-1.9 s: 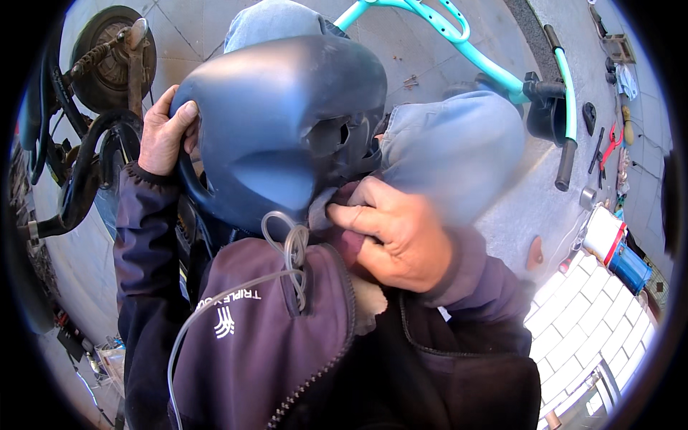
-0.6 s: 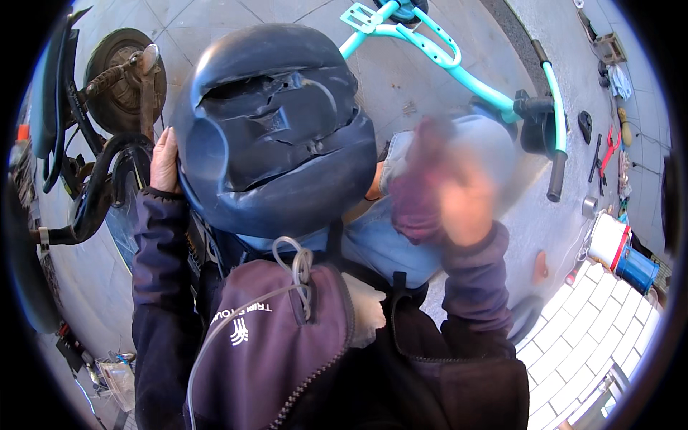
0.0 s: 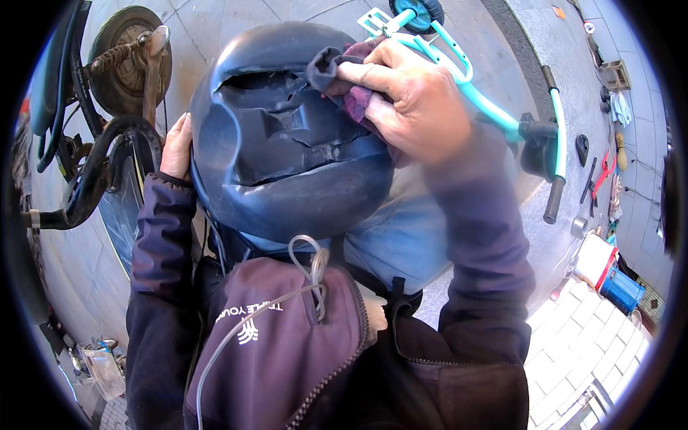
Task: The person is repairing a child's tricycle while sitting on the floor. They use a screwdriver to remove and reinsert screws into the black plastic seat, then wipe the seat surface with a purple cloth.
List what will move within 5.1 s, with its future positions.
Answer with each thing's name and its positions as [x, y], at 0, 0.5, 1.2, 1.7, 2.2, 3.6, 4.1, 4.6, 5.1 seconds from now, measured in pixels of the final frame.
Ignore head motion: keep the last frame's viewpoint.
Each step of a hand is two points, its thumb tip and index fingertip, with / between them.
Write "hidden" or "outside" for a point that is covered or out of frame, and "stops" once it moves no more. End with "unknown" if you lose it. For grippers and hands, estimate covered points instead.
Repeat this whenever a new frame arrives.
purple cloth: [357, 91] [351, 101] [374, 117] [368, 119] [369, 128] [368, 121] [361, 128] [363, 127] [358, 126]
right hand: [369, 95]/[346, 73] [370, 98]/[341, 77] [379, 106]/[356, 86] [373, 104]/[354, 86] [374, 109]/[351, 93] [363, 107]/[356, 71] [353, 103]/[348, 86] [352, 97]/[345, 78] [354, 95]/[350, 82]

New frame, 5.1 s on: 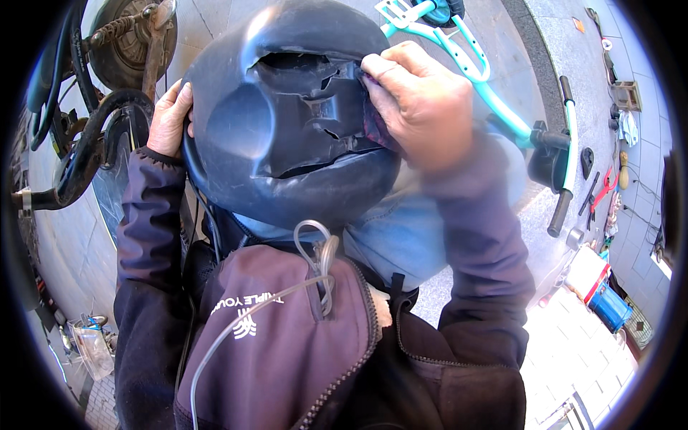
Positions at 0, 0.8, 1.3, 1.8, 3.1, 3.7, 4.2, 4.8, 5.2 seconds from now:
purple cloth: [375, 116] [381, 125] [385, 130] [389, 129] [406, 109] [398, 117] [390, 126] [386, 132] [387, 136]
left hand: [190, 81]/[203, 78] [191, 79]/[203, 78] [196, 76]/[204, 79] [198, 73]/[205, 77] [201, 76]/[209, 82] [205, 74]/[213, 78] [201, 73]/[210, 76] [203, 70]/[210, 73] [206, 71]/[213, 73]
right hand: [375, 83]/[372, 68] [372, 86]/[371, 76] [382, 87]/[382, 79] [388, 87]/[388, 78] [415, 71]/[420, 69] [397, 89]/[396, 78] [392, 86]/[391, 77] [388, 102]/[388, 92] [385, 97]/[384, 82]

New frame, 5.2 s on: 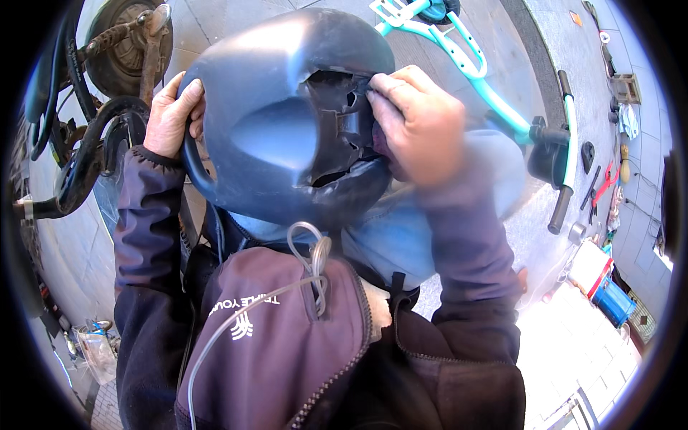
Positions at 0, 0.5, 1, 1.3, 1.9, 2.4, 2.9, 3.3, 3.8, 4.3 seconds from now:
purple cloth: [382, 138] [388, 128] [384, 137] [397, 141] [380, 138] [394, 118] [357, 145] [357, 170] [351, 179] [363, 178]
right hand: [378, 99]/[377, 83] [387, 96]/[387, 83] [378, 109]/[376, 92] [405, 96]/[404, 82] [377, 126]/[374, 96] [401, 118]/[395, 104] [372, 146]/[359, 120] [374, 169]/[361, 147] [365, 199]/[355, 182] [372, 172]/[368, 157]

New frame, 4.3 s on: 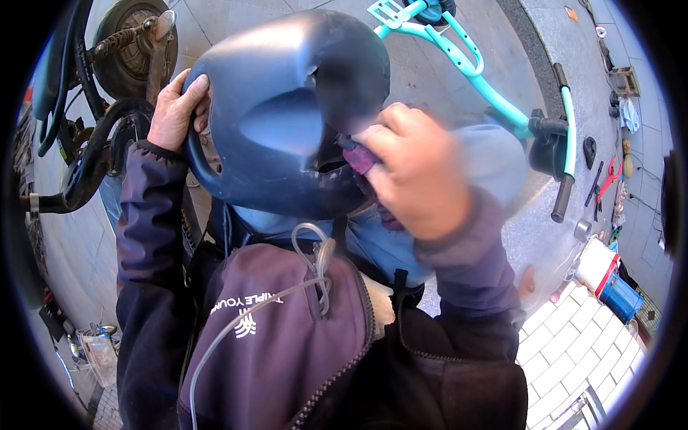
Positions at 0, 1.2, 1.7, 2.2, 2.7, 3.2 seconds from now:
purple cloth: [363, 167] hidden [394, 110] [384, 107] [387, 112] hidden
right hand: [372, 161]/[367, 146] [401, 96]/[399, 79] [397, 89]/[395, 57] [382, 88]/[382, 70] [388, 94]/[387, 76] [382, 102]/[378, 84]

